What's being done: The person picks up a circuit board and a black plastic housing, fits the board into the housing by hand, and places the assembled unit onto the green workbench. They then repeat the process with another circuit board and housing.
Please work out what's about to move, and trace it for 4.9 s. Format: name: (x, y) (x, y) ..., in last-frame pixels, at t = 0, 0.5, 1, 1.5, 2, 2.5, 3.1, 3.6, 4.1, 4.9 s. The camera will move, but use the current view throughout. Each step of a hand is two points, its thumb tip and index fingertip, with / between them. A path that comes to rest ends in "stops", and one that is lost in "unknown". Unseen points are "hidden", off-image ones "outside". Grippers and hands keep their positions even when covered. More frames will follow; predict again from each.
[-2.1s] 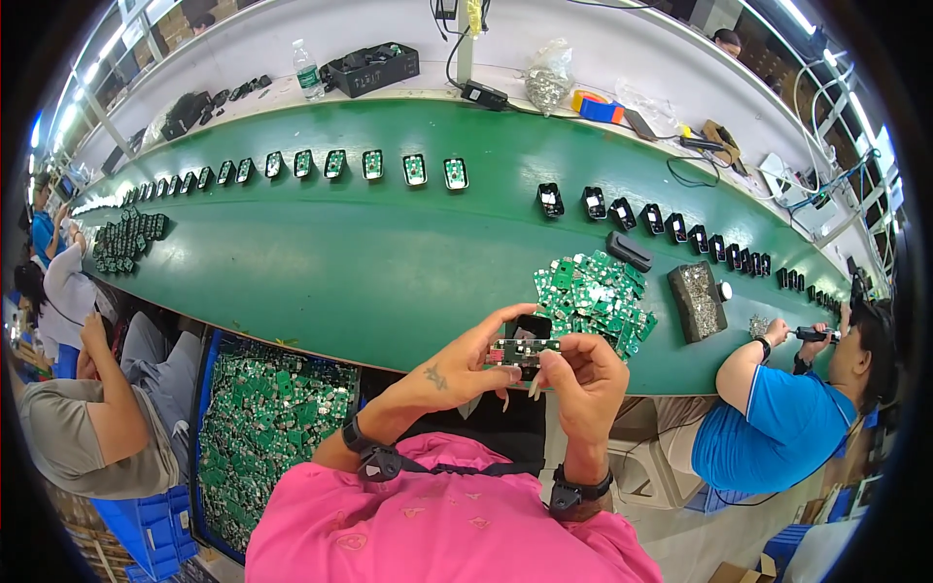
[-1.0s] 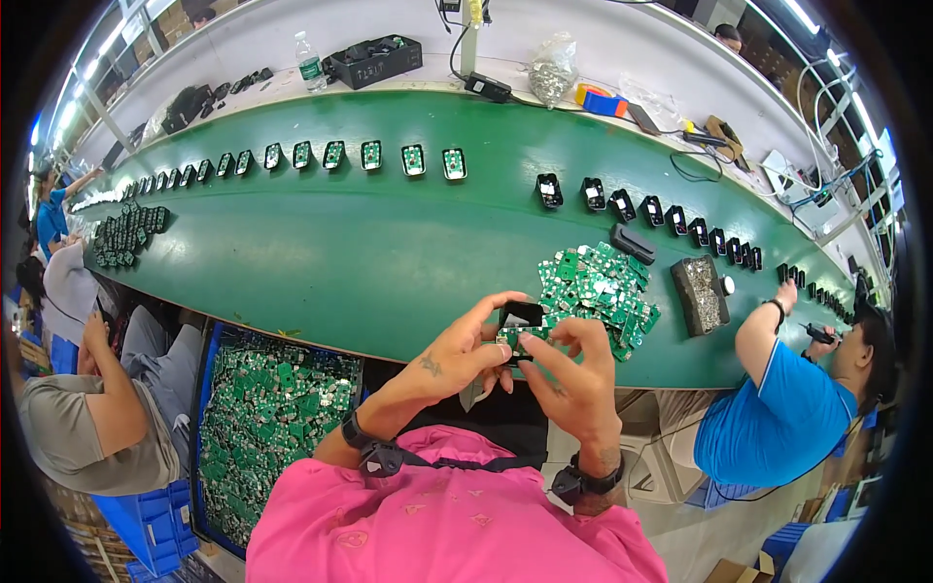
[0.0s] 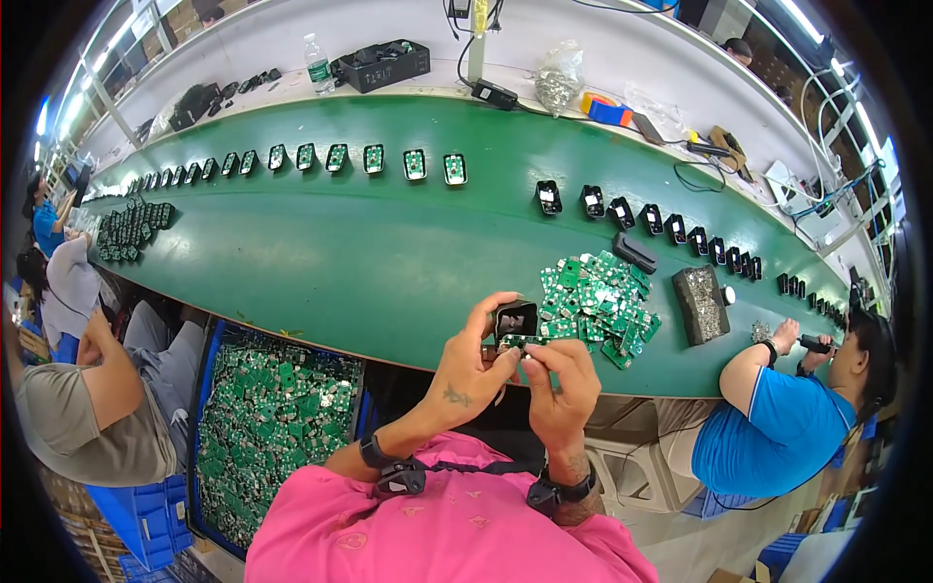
black plastic housing: (516, 321) (512, 323) (514, 323) (503, 322) (476, 327) (505, 346) (510, 340) (515, 328) (508, 316) (477, 178)
green circuit board: (516, 344) (519, 344) (519, 341) (511, 341) (479, 342) (503, 364) (506, 347) (513, 331) (508, 315) (477, 177)
black plastic housing: (548, 197) (548, 197) (548, 197) (548, 197) (548, 197) (548, 197) (548, 197) (548, 197) (548, 197) (532, 187)
left hand: (517, 352)/(512, 295) (513, 354)/(506, 298) (503, 358)/(507, 302) (501, 353)/(503, 302) (490, 362)/(486, 304) (493, 361)/(505, 315) (497, 348)/(504, 315) (503, 336)/(511, 310) (498, 322)/(501, 292) (471, 174)/(465, 161)
right hand: (529, 357)/(536, 347) (526, 356)/(531, 354) (527, 358)/(532, 358) (522, 352)/(525, 355) (504, 351)/(502, 346) (510, 368)/(510, 373) (518, 347)/(528, 357) (524, 337)/(527, 311) (514, 316)/(512, 290) (522, 203)/(535, 211)

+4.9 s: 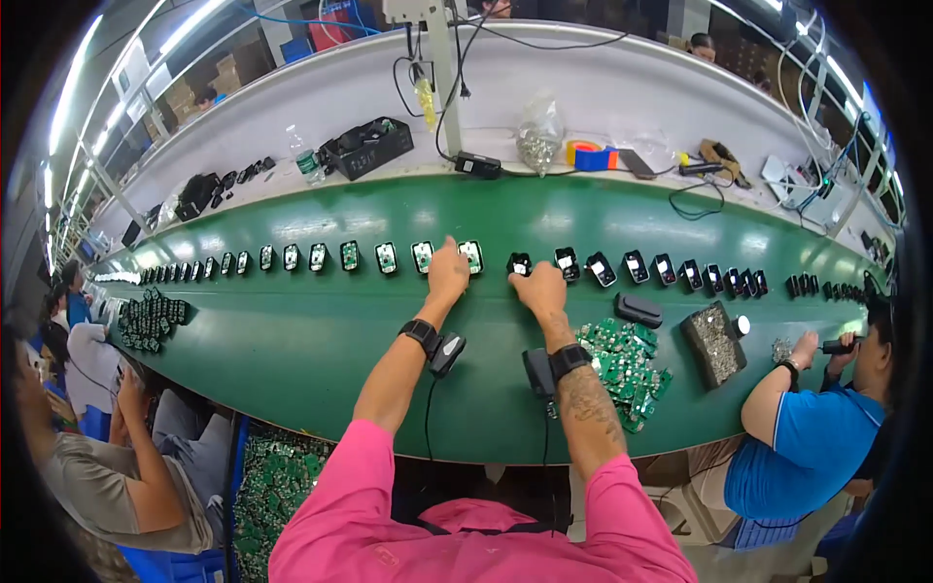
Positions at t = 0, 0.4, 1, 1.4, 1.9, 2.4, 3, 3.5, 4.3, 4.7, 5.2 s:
black plastic housing: (469, 258) (448, 264) stops
green circuit board: (469, 257) (448, 262) stops
black plastic housing: (519, 267) (474, 388) (475, 422) (468, 432) (479, 425) (484, 416) (486, 415) (491, 415) (488, 413) (486, 421) (483, 426)
green circuit board: hidden hidden hidden (515, 392) (552, 402) (495, 445) (505, 435) (508, 430) (500, 423) (503, 426) (506, 432)
left hand: (463, 254)/(455, 241) (460, 392)/(460, 370) (466, 408)/(496, 399) (456, 415)/(492, 411) (486, 418)/(496, 399) (492, 414)/(498, 389) (493, 419)/(501, 394) (500, 422)/(504, 394) (502, 431)/(496, 388) (503, 436)/(496, 388) (495, 442)/(501, 391)
right hand: (516, 277)/(531, 282) (507, 402)/(519, 385) (553, 363)/(559, 360) (515, 430)/(513, 420) (566, 392)/(561, 409) (512, 428)/(516, 450) (522, 422)/(523, 444) (526, 419)/(526, 441) (515, 427)/(517, 422) (514, 430)/(515, 429) (516, 440)/(522, 439)

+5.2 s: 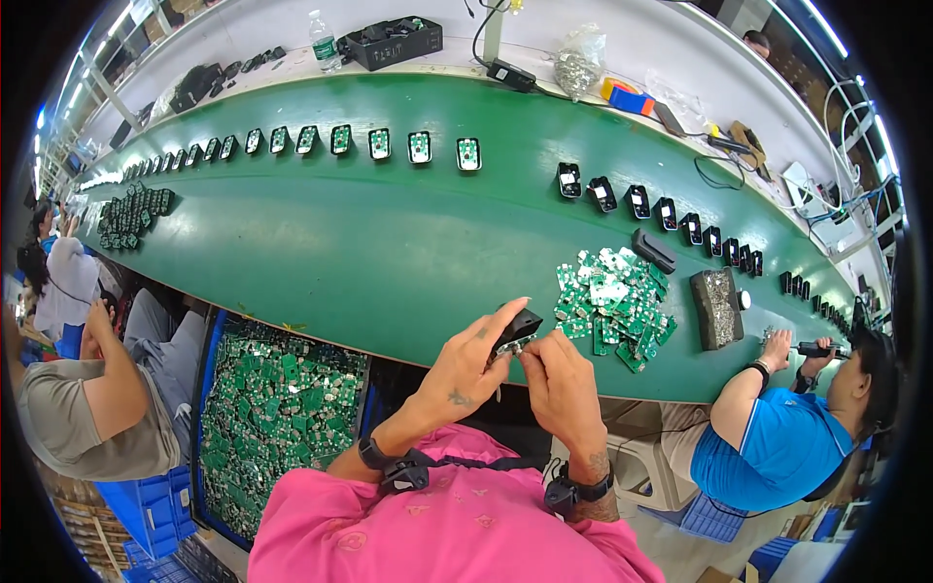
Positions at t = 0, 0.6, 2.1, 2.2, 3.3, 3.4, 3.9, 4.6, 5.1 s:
black plastic housing: (515, 329) (518, 338) (538, 365) (538, 367) (511, 340) (514, 341) (578, 383) (558, 378) (522, 296)
green circuit board: (518, 345) (519, 349) (530, 375) (531, 375) (507, 342) (505, 338) (572, 371) (556, 369) (520, 292)
left hand: (504, 355)/(521, 298) (505, 352)/(517, 304) (516, 373)/(524, 326) (518, 372)/(530, 329) (498, 343)/(509, 313) (498, 337)/(509, 308) (553, 367)/(569, 350) (551, 370)/(561, 349) (506, 279)/(518, 279)
right hand: (527, 356)/(533, 356) (522, 358)/(522, 356) (540, 387)/(537, 387) (541, 388)/(538, 389) (517, 355)/(514, 368) (511, 348)/(509, 359) (567, 382)/(564, 375) (557, 373)/(562, 357) (511, 329)/(514, 323)

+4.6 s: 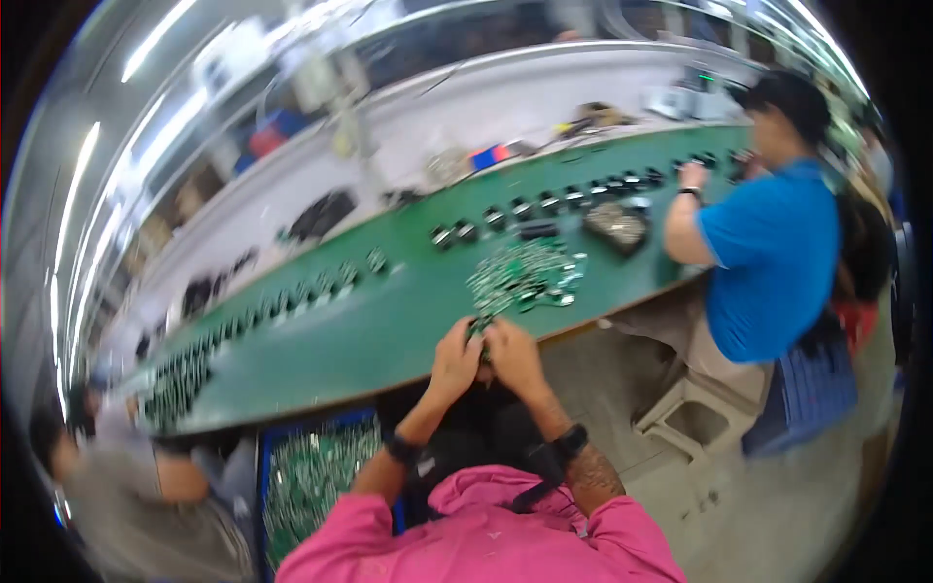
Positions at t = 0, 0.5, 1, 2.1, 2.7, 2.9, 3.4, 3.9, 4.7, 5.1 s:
black plastic housing: (478, 329) (434, 300) (405, 261) (378, 256) stops
green circuit board: (478, 328) (434, 301) (405, 260) (378, 255) stops
black plastic housing: (443, 238) (443, 238) (443, 238) (445, 323) (440, 343) (444, 345) (445, 344) (451, 336) (440, 342) (427, 336)
green circuit board: hidden hidden hidden hidden (467, 334) (458, 343) (463, 341) (473, 350) (450, 356) (445, 343)
left hand: (481, 335)/(483, 320) (422, 300)/(434, 299) (401, 263)/(394, 257) (457, 350)/(438, 308) (470, 360)/(440, 330) (472, 363)/(442, 333) (474, 362)/(448, 333) (477, 363)/(460, 328) (457, 361)/(456, 335) (447, 356)/(437, 329)
right hand: (488, 335)/(491, 327) (454, 336)/(457, 333) (445, 347)/(454, 354) (503, 283)/(507, 275) (476, 319)/(479, 317) (466, 329)/(469, 326) (469, 330)/(474, 327) (478, 341)/(483, 335) (460, 353)/(452, 346) (453, 338)/(456, 341)

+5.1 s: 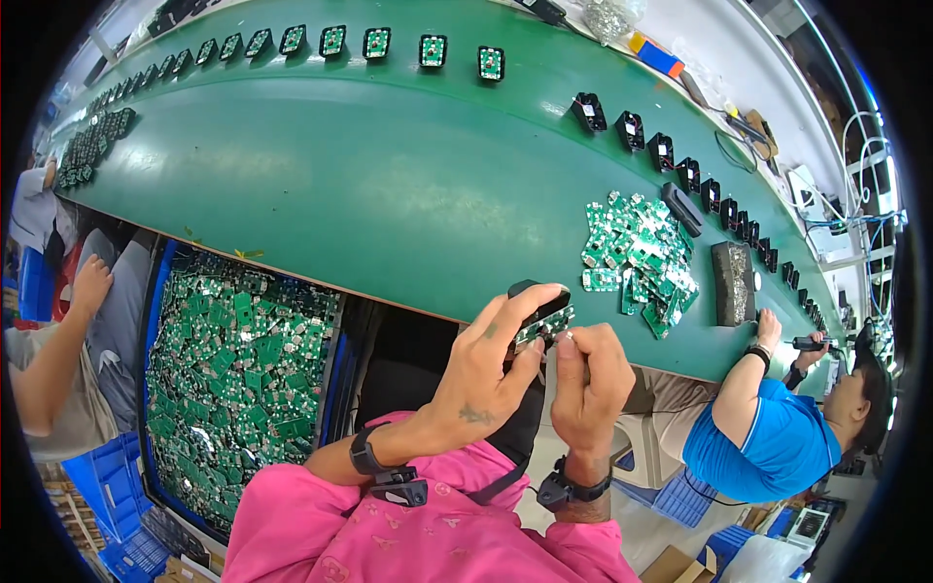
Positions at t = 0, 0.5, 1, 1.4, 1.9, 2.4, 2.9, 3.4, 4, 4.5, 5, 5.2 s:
black plastic housing: (538, 310) (555, 317) (535, 313) (504, 305) (531, 305) (556, 329) (540, 331) (548, 320) (506, 75) (494, 64) stops
green circuit board: (545, 325) (573, 337) (533, 324) (507, 316) (528, 312) (548, 344) (539, 335) (548, 317) (504, 74) (494, 63) stops
black plastic housing: (589, 112) (589, 112) (589, 112) (589, 112) (589, 112) (589, 112) (589, 112) (589, 112) (589, 112) (552, 105) (510, 216) (541, 270)
left hand: (530, 338)/(545, 290) (535, 358)/(583, 299) (527, 349)/(581, 294) (495, 331)/(502, 271) (526, 329)/(530, 276) (519, 336)/(551, 289) (520, 347)/(531, 301) (528, 322)/(536, 292) (498, 79)/(506, 66) (479, 68)/(471, 41) (508, 245)/(495, 183) (526, 291)/(528, 234)
right hand: (569, 338)/(567, 344) (569, 364)/(573, 363) (560, 352)/(562, 349) (533, 313)/(539, 311) (531, 318)/(526, 319) (559, 342)/(558, 345) (543, 337)/(545, 343) (549, 323)/(553, 292) (561, 183)/(568, 177) (537, 125)/(560, 132) (518, 273)/(523, 243) (629, 258)/(644, 248)

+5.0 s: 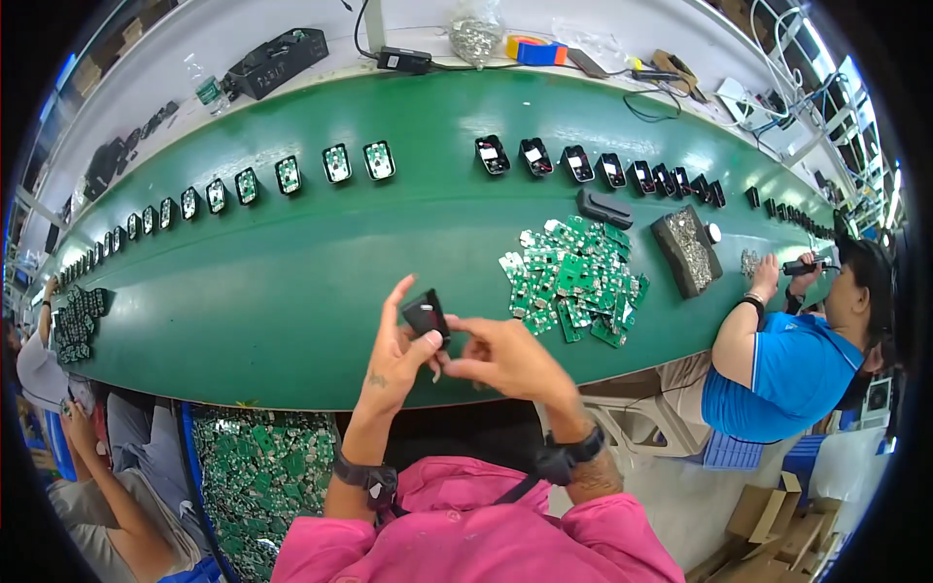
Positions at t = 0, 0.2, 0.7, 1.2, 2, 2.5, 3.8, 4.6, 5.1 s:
black plastic housing: (426, 318) (464, 357) (476, 396) (492, 454) (501, 473) (504, 472) (477, 395) (467, 384) (455, 376)
green circuit board: hidden hidden (579, 332) (513, 431) (523, 455) (523, 452) (475, 406) (460, 402) (449, 392)
left hand: (437, 339)/(412, 282) (461, 374)/(453, 319) (484, 407)/(487, 353) (497, 465)/(523, 418) (502, 485)/(538, 430) (507, 482)/(542, 430) (476, 416)/(479, 371) (474, 401)/(468, 363) (461, 393)/(457, 357)
right hand: (456, 355)/(454, 324) (565, 287)/(578, 269) (587, 324)/(590, 321) (543, 440)/(547, 432) (551, 463)/(551, 465) (554, 461)/(553, 459) (494, 403)/(509, 386) (471, 407)/(473, 398) (464, 411)/(461, 401)

